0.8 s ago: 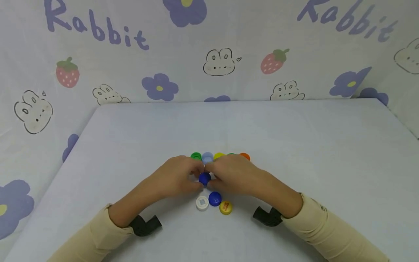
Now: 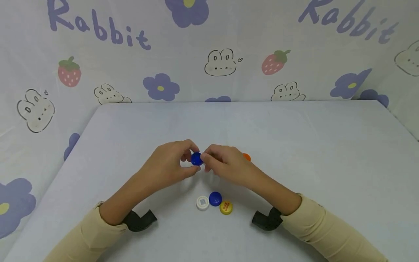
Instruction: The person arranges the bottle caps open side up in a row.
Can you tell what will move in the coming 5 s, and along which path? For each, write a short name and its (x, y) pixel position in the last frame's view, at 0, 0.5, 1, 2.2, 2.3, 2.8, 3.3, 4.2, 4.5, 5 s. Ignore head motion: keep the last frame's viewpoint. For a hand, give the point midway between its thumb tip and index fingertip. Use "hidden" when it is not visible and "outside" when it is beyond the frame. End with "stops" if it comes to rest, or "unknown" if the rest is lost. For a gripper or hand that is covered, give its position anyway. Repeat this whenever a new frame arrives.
dark blue bottle cap: (196, 159) (196, 169) stops
dark blue bottle cap: (215, 199) (215, 199) (215, 199) (215, 199) (215, 199) (215, 198) (214, 193) (210, 162) (210, 159) (210, 162)
left hand: (203, 159) (202, 168) (197, 168) (214, 191) (215, 194) (214, 194) (214, 191) (215, 163) (213, 158) (213, 161)
right hand: (207, 159) (209, 171) (207, 175) (223, 191) (225, 193) (222, 195) (222, 191) (217, 165) (218, 159) (217, 161)

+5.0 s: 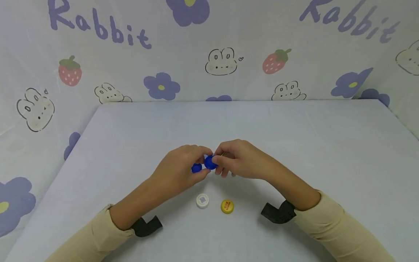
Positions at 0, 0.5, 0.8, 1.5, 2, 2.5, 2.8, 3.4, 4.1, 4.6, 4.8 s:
dark blue bottle cap: (211, 162) (207, 167) (206, 175) (208, 175) (206, 170) stops
white bottle cap: (202, 200) (202, 200) (202, 200) (202, 200) (202, 200) (202, 200) (202, 200) (202, 200) (202, 200) (205, 185) (206, 172)
left hand: (213, 160) (210, 166) (210, 174) (207, 173) (206, 167) (206, 166) (206, 170) (203, 197) (203, 196) (206, 181) (208, 170)
right hand: (218, 160) (221, 163) (222, 176) (219, 179) (217, 177) (216, 176) (217, 178) (214, 196) (211, 198) (212, 183) (214, 173)

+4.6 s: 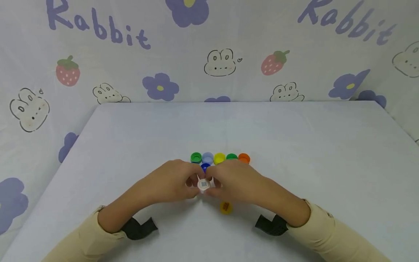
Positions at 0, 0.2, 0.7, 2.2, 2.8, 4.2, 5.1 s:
white bottle cap: (204, 185) (205, 173) (202, 169) (216, 171) (221, 176) (218, 170) (218, 170)
left hand: (204, 182) (207, 170) (210, 168) (216, 169) (216, 183) (219, 189) (221, 202)
right hand: (211, 184) (213, 173) (212, 167) (221, 171) (224, 175) (232, 181) (230, 204)

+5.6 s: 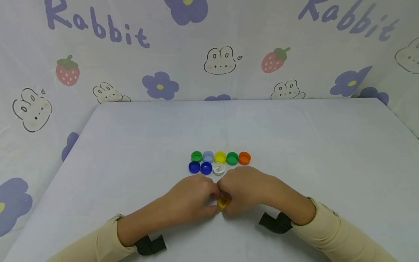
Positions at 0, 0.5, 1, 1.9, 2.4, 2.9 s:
yellow bottle cap with red print: (223, 202) (220, 178) (217, 170) (219, 175) (228, 192) (232, 180)
left hand: (222, 198) (220, 176) (221, 170) (218, 176) (225, 189) (225, 180)
right hand: (229, 198) (227, 179) (219, 173) (223, 175) (230, 190) (238, 182)

